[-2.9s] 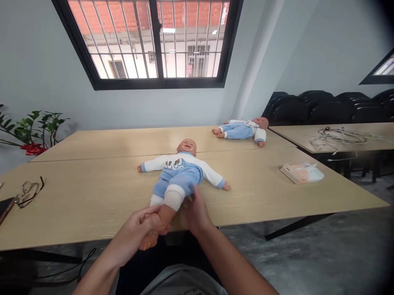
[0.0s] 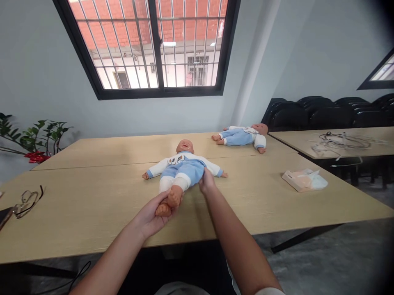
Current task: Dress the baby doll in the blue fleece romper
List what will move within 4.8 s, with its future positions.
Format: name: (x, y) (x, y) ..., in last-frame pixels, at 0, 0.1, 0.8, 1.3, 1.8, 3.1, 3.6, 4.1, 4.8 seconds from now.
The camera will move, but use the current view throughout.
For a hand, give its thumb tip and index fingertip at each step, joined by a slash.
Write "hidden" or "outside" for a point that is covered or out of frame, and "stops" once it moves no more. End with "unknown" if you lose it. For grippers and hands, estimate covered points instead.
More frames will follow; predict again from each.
left hand: (171, 193)/(177, 191) (175, 197)/(179, 197) (180, 210)/(167, 192) (167, 192)/(168, 187) (166, 209)/(169, 209) (168, 168)/(172, 167) (168, 163)/(167, 165) (166, 164)/(165, 164) (176, 170)/(174, 170)

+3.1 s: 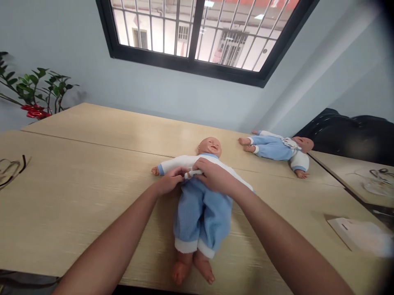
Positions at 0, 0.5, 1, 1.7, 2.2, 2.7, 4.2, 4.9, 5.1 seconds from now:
left hand: (187, 177)/(190, 175) (186, 168)/(184, 169) (184, 167)/(182, 168) (196, 181)/(194, 182) (196, 181)/(195, 184) (195, 180)/(192, 183) (196, 179)/(197, 180) (193, 177)/(193, 178) (193, 177)/(193, 179)
right hand: (196, 173)/(193, 173) (183, 172)/(187, 170) (187, 167)/(191, 167) (210, 176)/(208, 180) (198, 187)/(206, 189) (203, 185)/(204, 191) (200, 166)/(201, 172) (202, 174)/(201, 183) (204, 175)/(197, 177)

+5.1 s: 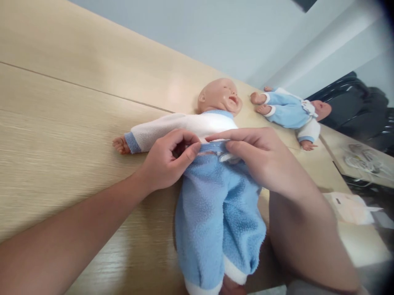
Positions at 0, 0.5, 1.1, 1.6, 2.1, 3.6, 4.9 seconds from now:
blue fleece romper: (220, 202) (220, 202) (223, 207) (222, 206) (224, 210) (218, 211) (215, 203)
left hand: (200, 145)/(198, 148) (197, 148)/(197, 147) (187, 141)/(182, 141) (186, 143)/(181, 145) (194, 152)/(197, 157) (181, 133)/(174, 135) (198, 147)/(173, 123)
right hand: (224, 143)/(207, 147) (228, 140)/(208, 142) (212, 151)/(198, 138) (162, 109)/(152, 110) (177, 112)/(147, 98) (180, 127)/(211, 138) (181, 117)/(190, 116)

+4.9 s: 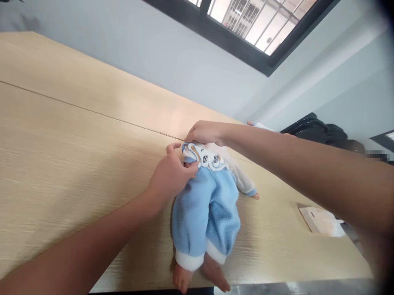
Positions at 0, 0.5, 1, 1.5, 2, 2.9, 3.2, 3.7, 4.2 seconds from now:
blue fleece romper: (206, 200) (207, 203) (208, 200) (207, 196) (205, 197) (211, 201) (194, 198) (187, 192) (188, 193)
left hand: (196, 163)/(180, 147) (192, 167)/(190, 153) (195, 170)/(193, 159) (178, 155)/(178, 153) (173, 152)/(172, 154) (220, 156)/(216, 151) (199, 147)/(198, 148) (192, 144)/(196, 144) (191, 145)/(192, 144)
right hand: (185, 144)/(192, 144) (196, 145)/(203, 147) (191, 141)/(200, 140) (212, 136)/(216, 140) (207, 144)/(211, 145) (241, 187)/(240, 172) stops

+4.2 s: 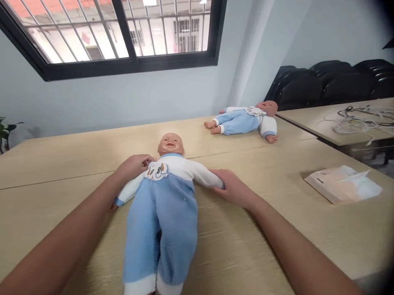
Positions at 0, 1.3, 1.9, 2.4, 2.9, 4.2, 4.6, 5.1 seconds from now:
blue fleece romper: (162, 215) (164, 222) (167, 221) (170, 217) (171, 218) (168, 220) (172, 222) (174, 222)
left hand: (148, 166)/(151, 164) (175, 185)/(172, 177) (168, 163)/(171, 163) (167, 165)/(168, 167) (171, 161)/(170, 162) (178, 176)/(184, 174) (179, 181)/(185, 178) (184, 192)/(193, 194)
right hand: (210, 186)/(203, 171) (194, 176)/(194, 184) (191, 183)/(191, 187) (222, 159)/(222, 154) (180, 170)/(168, 164) (191, 157)/(187, 161) (202, 156)/(204, 164) (198, 153)/(198, 159)

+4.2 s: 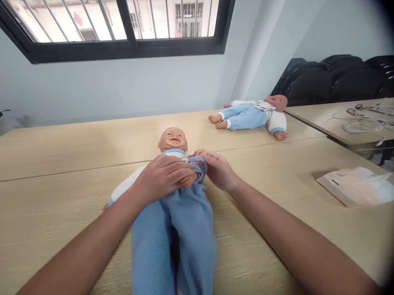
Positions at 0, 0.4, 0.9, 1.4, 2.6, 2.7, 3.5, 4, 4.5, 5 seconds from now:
baby doll in white top: (174, 188) (180, 190) (182, 188) (182, 183) (183, 186) (183, 186) (187, 188) (186, 190) (185, 189) (176, 186)
blue fleece romper: (174, 225) (179, 228) (179, 227) (175, 216) (174, 216) (172, 216) (177, 210) (177, 204) stops
left hand: (185, 175)/(192, 174) (187, 182)/(194, 178) (193, 195)/(204, 198) (168, 157)/(166, 143) (166, 156)/(165, 141) (165, 155)/(163, 141) (211, 203)/(219, 197) (214, 294)/(227, 262) (150, 189)/(149, 170) (142, 186)/(141, 168)
right hand: (201, 154)/(195, 159) (213, 154)/(213, 163) (206, 150)/(205, 157) (208, 149)/(203, 158) (211, 182)/(211, 181) (212, 186)/(214, 186) (212, 167)/(208, 167) (222, 165)/(208, 161) (222, 180)/(214, 166) (222, 190)/(220, 171)

